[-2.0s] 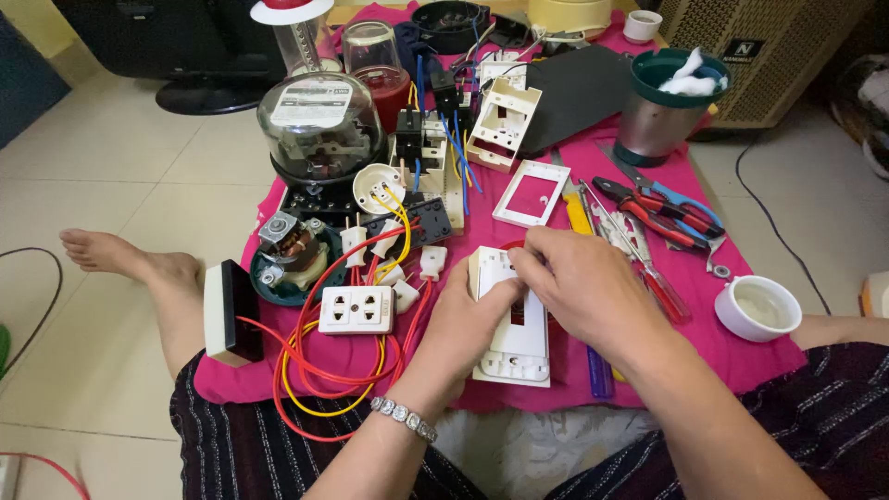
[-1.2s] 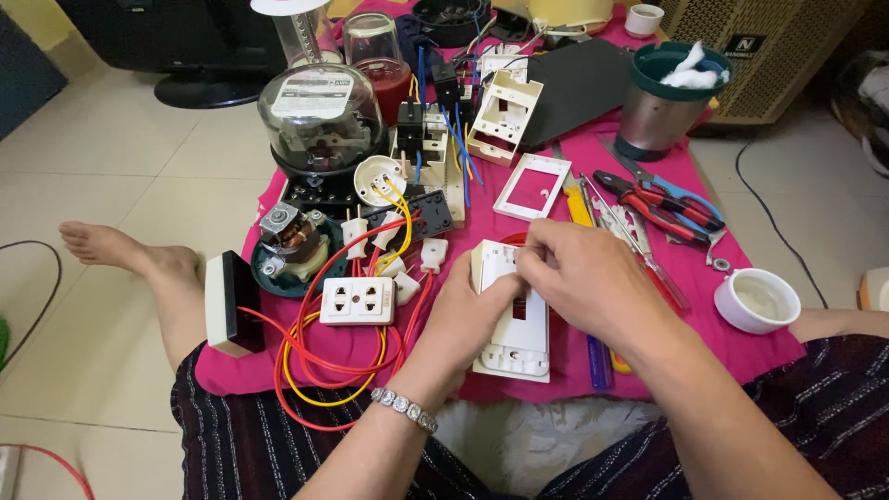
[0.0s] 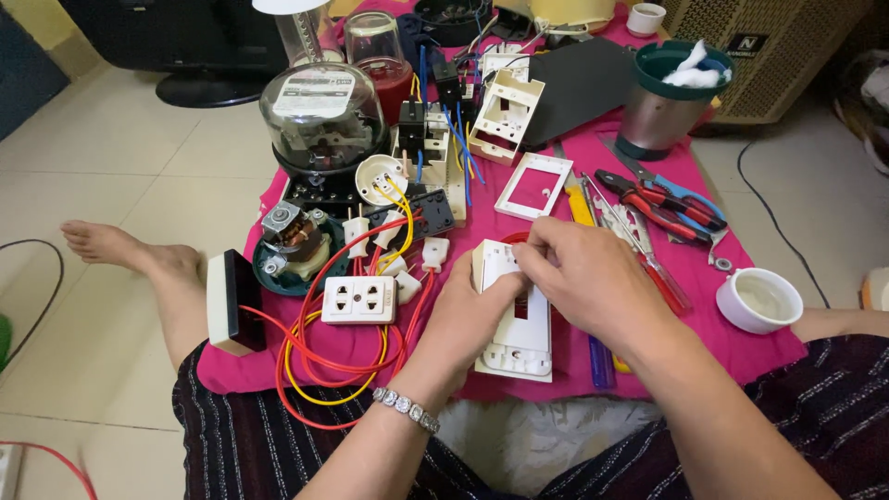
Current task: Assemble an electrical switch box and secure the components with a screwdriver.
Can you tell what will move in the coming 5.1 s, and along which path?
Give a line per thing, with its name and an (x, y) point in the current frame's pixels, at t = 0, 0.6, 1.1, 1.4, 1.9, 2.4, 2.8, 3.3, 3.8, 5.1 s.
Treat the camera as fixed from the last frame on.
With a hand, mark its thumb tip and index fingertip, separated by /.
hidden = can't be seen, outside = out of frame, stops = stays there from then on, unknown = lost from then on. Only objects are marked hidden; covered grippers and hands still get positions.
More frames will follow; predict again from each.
right hand: (523, 257)/(541, 273) (520, 260)/(535, 267) (519, 261)/(538, 269) (524, 259)/(532, 264) (522, 262)/(517, 248) (519, 261)/(520, 253) (519, 263)/(523, 252) (520, 258)/(516, 248) (516, 260)/(514, 246) (516, 269)/(518, 256)

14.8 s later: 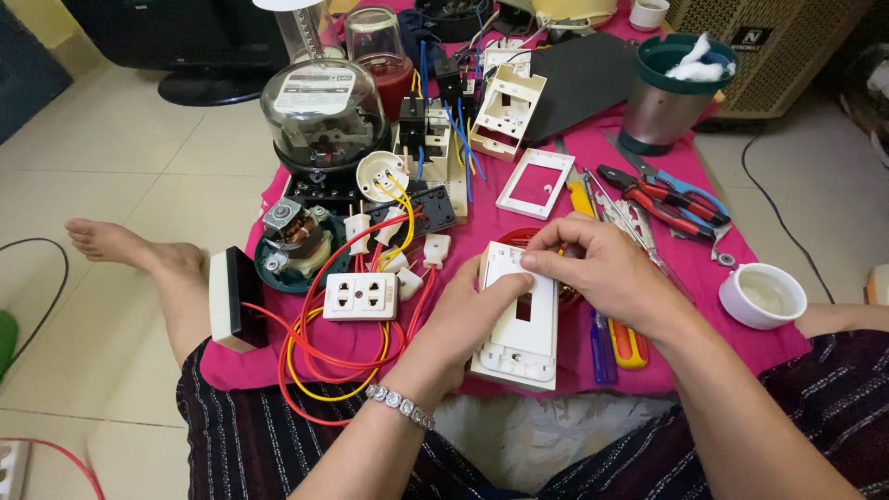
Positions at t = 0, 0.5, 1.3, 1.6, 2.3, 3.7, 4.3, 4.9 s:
white switch box with faceplate: (518, 314) (514, 314) (516, 308) (496, 287) (469, 253) (534, 242) (530, 245) (532, 249)
small silver screw: hidden (516, 258) (493, 241) (485, 234) (433, 215) (492, 236) (485, 241) (487, 245)
left hand: (547, 280)/(503, 262) (545, 280)/(499, 263) (535, 271)/(496, 261) (489, 240)/(460, 250) (444, 212)/(407, 237) (500, 249)/(467, 233) (496, 256)/(468, 235) (457, 236)/(475, 232)
right hand: (529, 271)/(529, 263) (525, 268)/(519, 257) (519, 256)/(528, 235) (524, 245)/(530, 227) (503, 282)/(495, 260) (578, 225)/(567, 206) stops

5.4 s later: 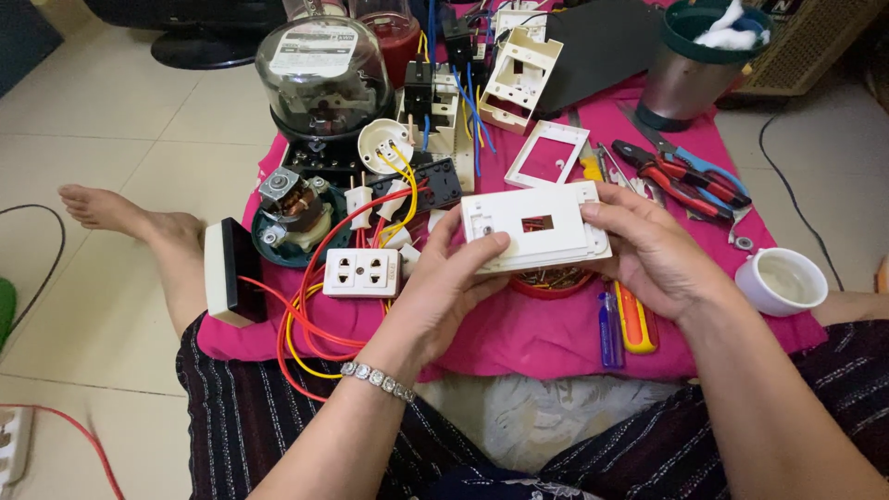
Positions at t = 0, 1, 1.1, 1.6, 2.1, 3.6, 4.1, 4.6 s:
white switch box with faceplate: (536, 229) (516, 236) stops
right hand: (583, 206)/(572, 183) (576, 209)/(560, 183) (576, 212)/(556, 183) (575, 212)/(558, 183) (574, 215)/(557, 182) stops

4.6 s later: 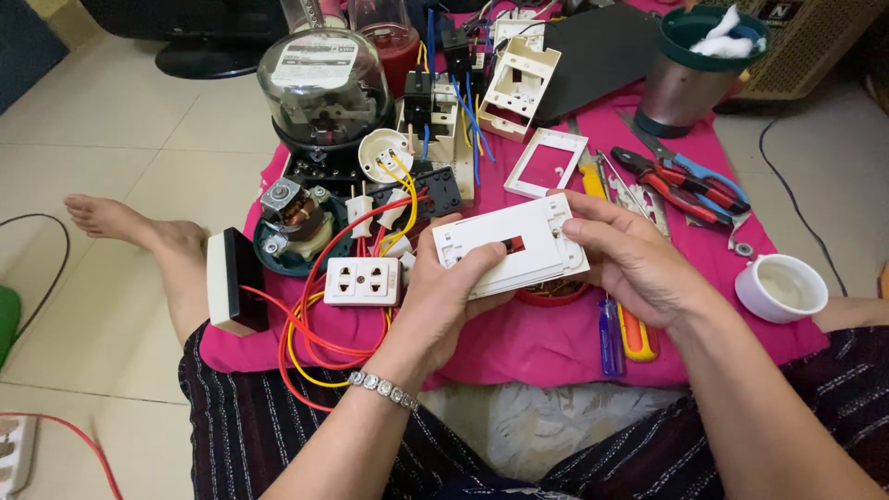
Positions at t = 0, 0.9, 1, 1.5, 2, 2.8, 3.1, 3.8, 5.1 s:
white switch box with faceplate: (510, 246) (456, 226) (454, 228) (450, 232) (451, 231) (455, 228) (457, 232) (482, 228) (483, 224)
small silver screw: hidden (423, 251) (424, 253) (423, 255) (424, 254) (427, 251) (429, 256) (440, 254) (451, 249)
small silver screw: hidden hidden hidden hidden hidden hidden hidden (553, 194) (535, 199)
left hand: (507, 246)/(456, 218) (463, 224)/(403, 223) (461, 223)/(398, 223) (451, 226)/(392, 226) (451, 226)/(392, 228) (459, 225)/(397, 225) (462, 227)/(399, 226) (483, 225)/(428, 215) (497, 230)/(424, 201)
right hand: (567, 228)/(555, 193) (587, 251)/(578, 242) (589, 251)/(578, 244) (578, 245)/(554, 241) (525, 254)/(521, 252) (526, 259)/(527, 258) (514, 265)/(524, 267) (567, 184)/(566, 162) (543, 198)/(551, 196)

